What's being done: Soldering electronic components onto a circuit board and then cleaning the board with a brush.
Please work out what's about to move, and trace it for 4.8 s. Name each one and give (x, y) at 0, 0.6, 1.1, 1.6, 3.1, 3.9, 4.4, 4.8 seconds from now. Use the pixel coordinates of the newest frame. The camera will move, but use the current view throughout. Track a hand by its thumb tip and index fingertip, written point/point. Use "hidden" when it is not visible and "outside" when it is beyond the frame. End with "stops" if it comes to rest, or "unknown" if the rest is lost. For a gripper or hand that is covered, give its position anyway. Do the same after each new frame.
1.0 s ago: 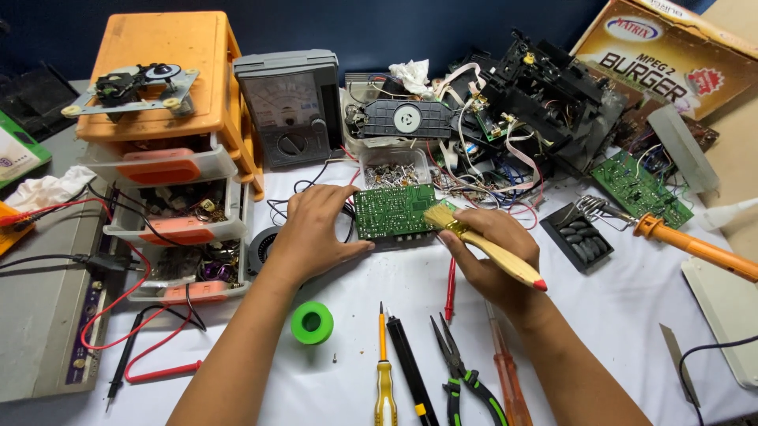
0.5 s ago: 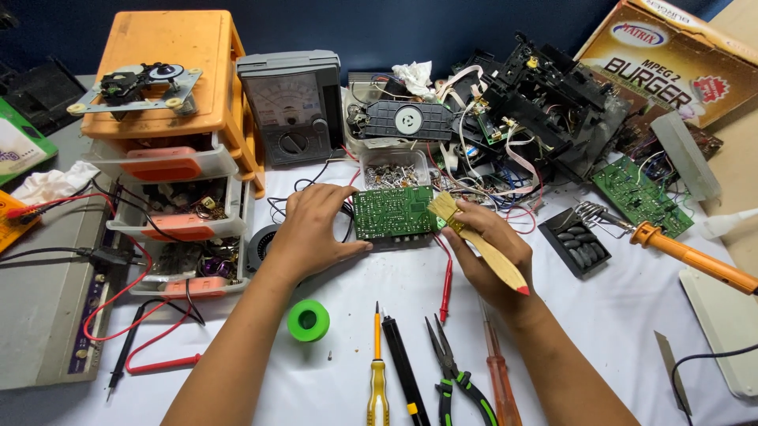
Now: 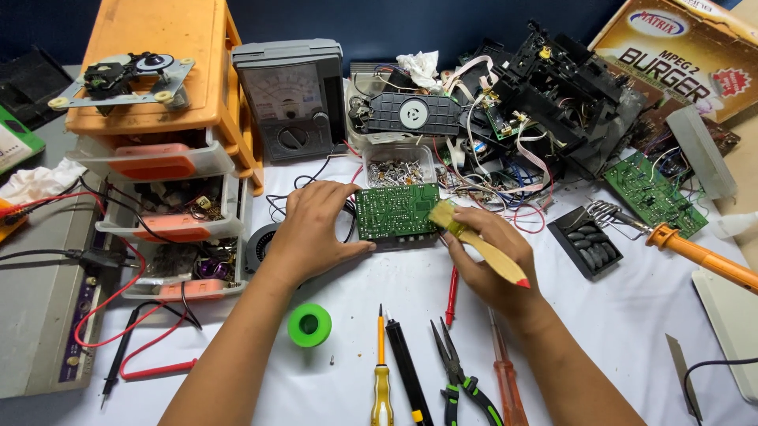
wooden paintbrush with red tip: (480, 244) (460, 254) (443, 258) (445, 250) (415, 243) (406, 250) (420, 215) (549, 235)
right hand: (449, 234)/(454, 220) (429, 249)/(435, 230) (411, 252)/(414, 240) (413, 247)/(414, 233) (387, 247)/(388, 230) (382, 252)/(377, 240) (395, 220)/(394, 209) (513, 263)/(518, 231)

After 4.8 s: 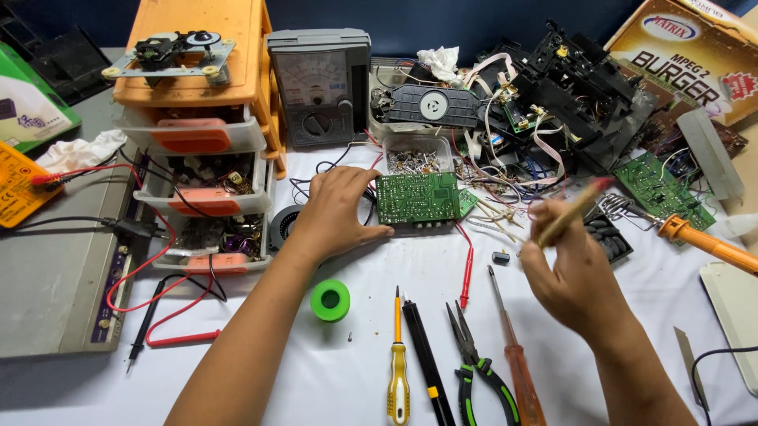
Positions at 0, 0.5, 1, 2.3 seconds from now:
wooden paintbrush with red tip: (566, 219) (529, 291) (532, 298) (532, 298)
left hand: (390, 235)/(378, 180) (390, 233)/(379, 176) (394, 210)/(368, 145) (388, 196)/(370, 154)
right hand: (530, 247)/(535, 216) (533, 314)/(540, 289) (562, 266)/(563, 229) (543, 221)/(539, 206)

